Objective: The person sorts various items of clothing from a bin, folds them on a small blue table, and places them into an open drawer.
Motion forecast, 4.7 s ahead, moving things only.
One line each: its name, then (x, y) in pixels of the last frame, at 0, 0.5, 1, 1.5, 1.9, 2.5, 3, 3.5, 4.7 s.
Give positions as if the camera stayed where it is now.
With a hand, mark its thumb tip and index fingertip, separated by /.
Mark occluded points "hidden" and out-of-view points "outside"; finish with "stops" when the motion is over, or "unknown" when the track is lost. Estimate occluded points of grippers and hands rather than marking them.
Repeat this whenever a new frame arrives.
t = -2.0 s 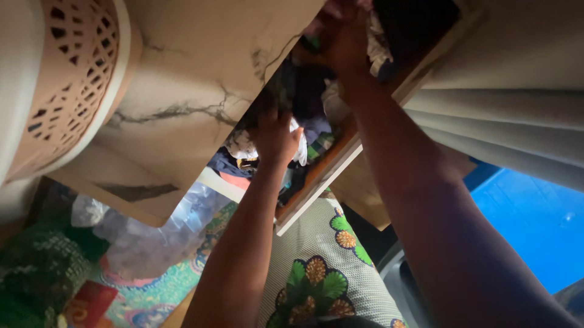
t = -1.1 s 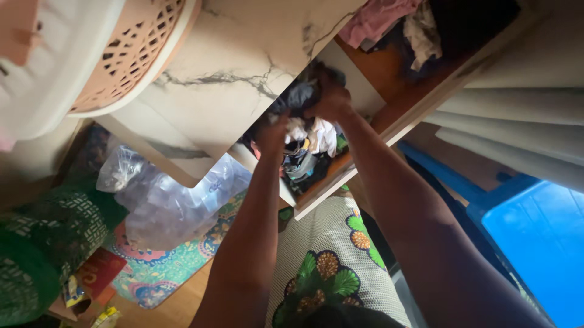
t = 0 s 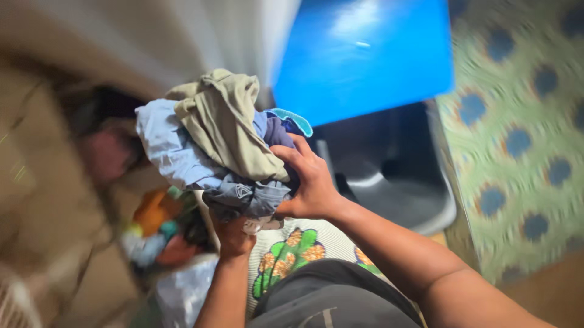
bundle of olive, blue and grey clothes: (224, 146) (438, 117) (409, 155) (324, 129) stops
bundle of coral, teal and green plaid clothes: (175, 246) (175, 246) (175, 246) (175, 246) (175, 246) (167, 180) (134, 176) (314, 146) (346, 138)
pale grey and blue clothes: (143, 248) (143, 248) (143, 248) (143, 248) (143, 248) (141, 195) (119, 198) (241, 158) (314, 141)
cream and lime green clothes: hidden (132, 153) (132, 153) (132, 153) (132, 153) (132, 153) (132, 153) (132, 153) (115, 165)
left hand: (247, 206)/(234, 189) (437, 152)/(437, 139) (395, 175)/(385, 165) (253, 176)/(251, 172) (134, 218)/(127, 224) (131, 195)/(126, 201) (126, 207)/(120, 207) (263, 181)/(252, 178) (104, 177)/(84, 192)
right hand: (265, 204)/(269, 151) (455, 160)/(490, 134) (411, 173)/(414, 165) (296, 172)/(294, 169) (135, 188)/(138, 172) (161, 199)/(151, 193) (131, 197)/(117, 180) (287, 143)/(290, 128) (146, 163)/(148, 161)

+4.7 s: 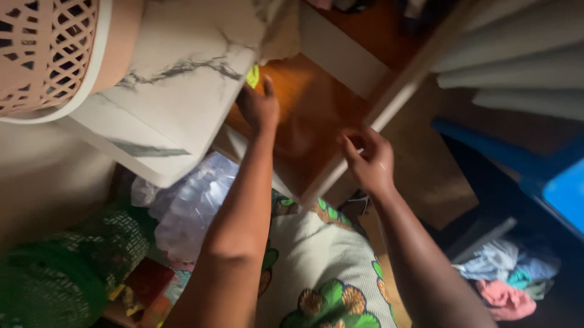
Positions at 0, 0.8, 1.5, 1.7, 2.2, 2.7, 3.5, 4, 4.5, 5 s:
cream and lime green clothes: (269, 55) (311, 104) (504, 310) (502, 292) (500, 202) stops
wooden drawer with white marble front: (338, 68) (338, 68) (338, 68) (338, 68) (315, 53) (327, 41) (313, 0) stops
left hand: (267, 79)/(237, 74) (290, 106)/(284, 95) (473, 292)/(464, 261) (463, 252)/(449, 223) (349, 129)/(340, 111) (348, 121)/(346, 109) outside outside outside outside
right hand: (344, 141)/(345, 138) (325, 118)/(325, 94) outside/(514, 318) (490, 312)/outside (402, 148)/(405, 141) (372, 32)/(377, 35) outside outside outside outside

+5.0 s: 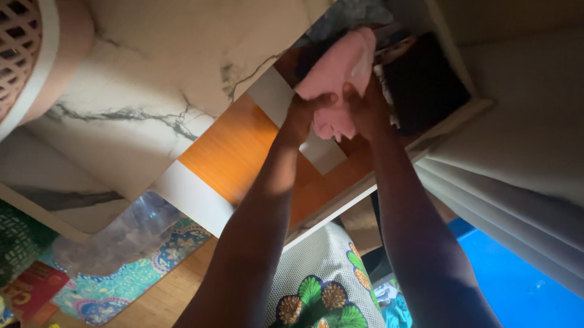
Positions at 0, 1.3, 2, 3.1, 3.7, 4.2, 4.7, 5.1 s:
stack of clothes with pink top garment: (338, 80) (281, 182) (275, 169) (258, 186) stops
mint green tractor T-shirt: hidden hidden hidden hidden (335, 243) outside outside outside
light blue checked garment: (356, 13) (356, 13) (356, 13) (292, 60) (361, 220) outside outside outside
mustard yellow garment: hidden hidden hidden hidden (389, 196) outside outside outside
left hand: (331, 96)/(330, 86) (262, 197)/(248, 181) (279, 192)/(280, 194) (303, 74)/(289, 41) (334, 217)/(337, 187) outside outside outside
right hand: (347, 88)/(361, 63) (303, 166)/(311, 150) (270, 188)/(293, 163) (308, 92)/(328, 75) (360, 250)/(380, 217) outside outside outside

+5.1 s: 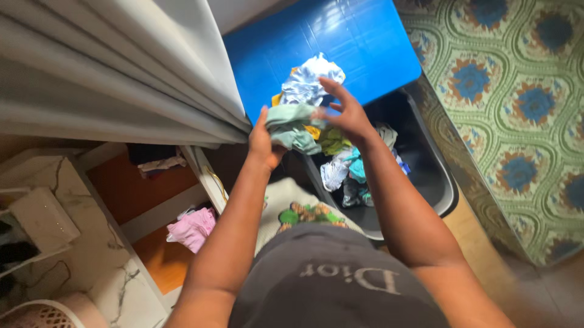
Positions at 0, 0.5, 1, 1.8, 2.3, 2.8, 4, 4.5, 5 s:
mint green tractor T-shirt: (294, 128) (328, 125) (324, 134) (300, 131) (290, 142) (306, 140) (345, 126) (358, 139) (362, 139)
black plastic bin: (383, 164) (383, 164) (383, 164) (383, 164) (383, 164) (383, 164) (364, 147) (383, 137) (405, 129)
left hand: (260, 108)/(285, 108) (283, 125)/(283, 124) (277, 121)/(293, 117) (303, 136)/(310, 124) (290, 147)/(300, 118) (271, 122)/(279, 112) (341, 113)/(339, 114) (351, 128)/(351, 129) (357, 128)/(355, 128)
right hand: (323, 105)/(324, 83) (370, 110)/(356, 109) (362, 121)/(349, 113) (320, 142)/(331, 122) (296, 149)/(300, 139) (357, 127)/(359, 122) (390, 186)/(405, 194) (425, 169)/(437, 169) (396, 150)/(395, 152)

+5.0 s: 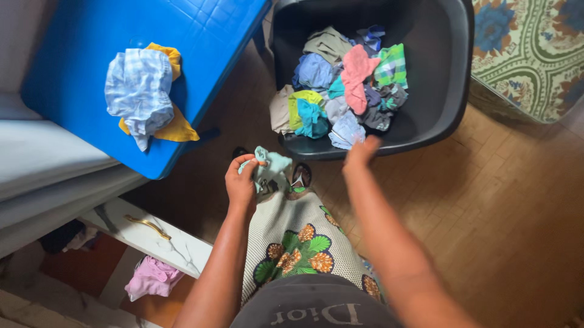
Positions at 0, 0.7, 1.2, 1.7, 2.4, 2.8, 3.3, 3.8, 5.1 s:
mint green tractor T-shirt: (271, 170) (252, 181) (187, 245) (62, 297) outside (109, 299) (119, 147) (173, 141) (214, 129)
light blue checked garment: (140, 91) (140, 91) (167, 152) (52, 74) outside outside outside (106, 51) outside
mustard yellow garment: (171, 109) (171, 109) (206, 110) outside outside stops
black plastic bin: (370, 75) (459, 72) (421, 61) stops
left hand: (254, 159)/(255, 157) (239, 163)/(240, 158) (169, 232)/(177, 223) (39, 297)/(36, 264) outside outside/(84, 317) (134, 178)/(101, 176) (153, 123)/(110, 109) (144, 154)/(141, 147)
right hand: (358, 125)/(359, 127) (396, 116)/(400, 112) (183, 112)/(194, 99) (90, 43)/(85, 8) (32, 257)/(14, 246) (102, 261)/(106, 247) (124, 116)/(124, 103) (176, 26)/outside (292, 91)/(288, 75)

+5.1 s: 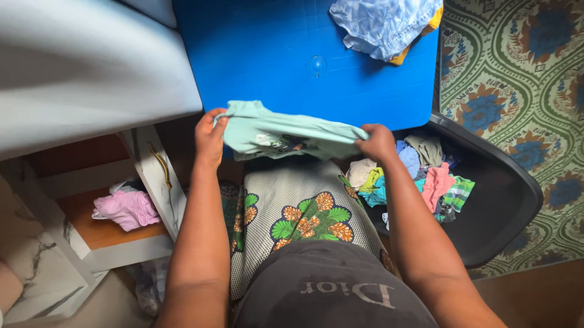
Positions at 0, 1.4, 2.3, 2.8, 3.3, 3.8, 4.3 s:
mint green tractor T-shirt: (292, 134) (312, 86) (311, 112) (312, 107) (309, 103) (297, 105) (300, 111)
left hand: (228, 120)/(227, 113) (255, 51)/(255, 44) (255, 132)/(258, 129) (270, 130)/(271, 117) (262, 121)/(252, 107) (270, 142)/(252, 131) (274, 146)/(270, 140)
right hand: (358, 141)/(360, 130) (377, 58)/(377, 57) (374, 114)/(372, 108) (371, 103)/(371, 95) (380, 99)/(382, 92) (345, 123)/(352, 116) (352, 126)/(357, 118)

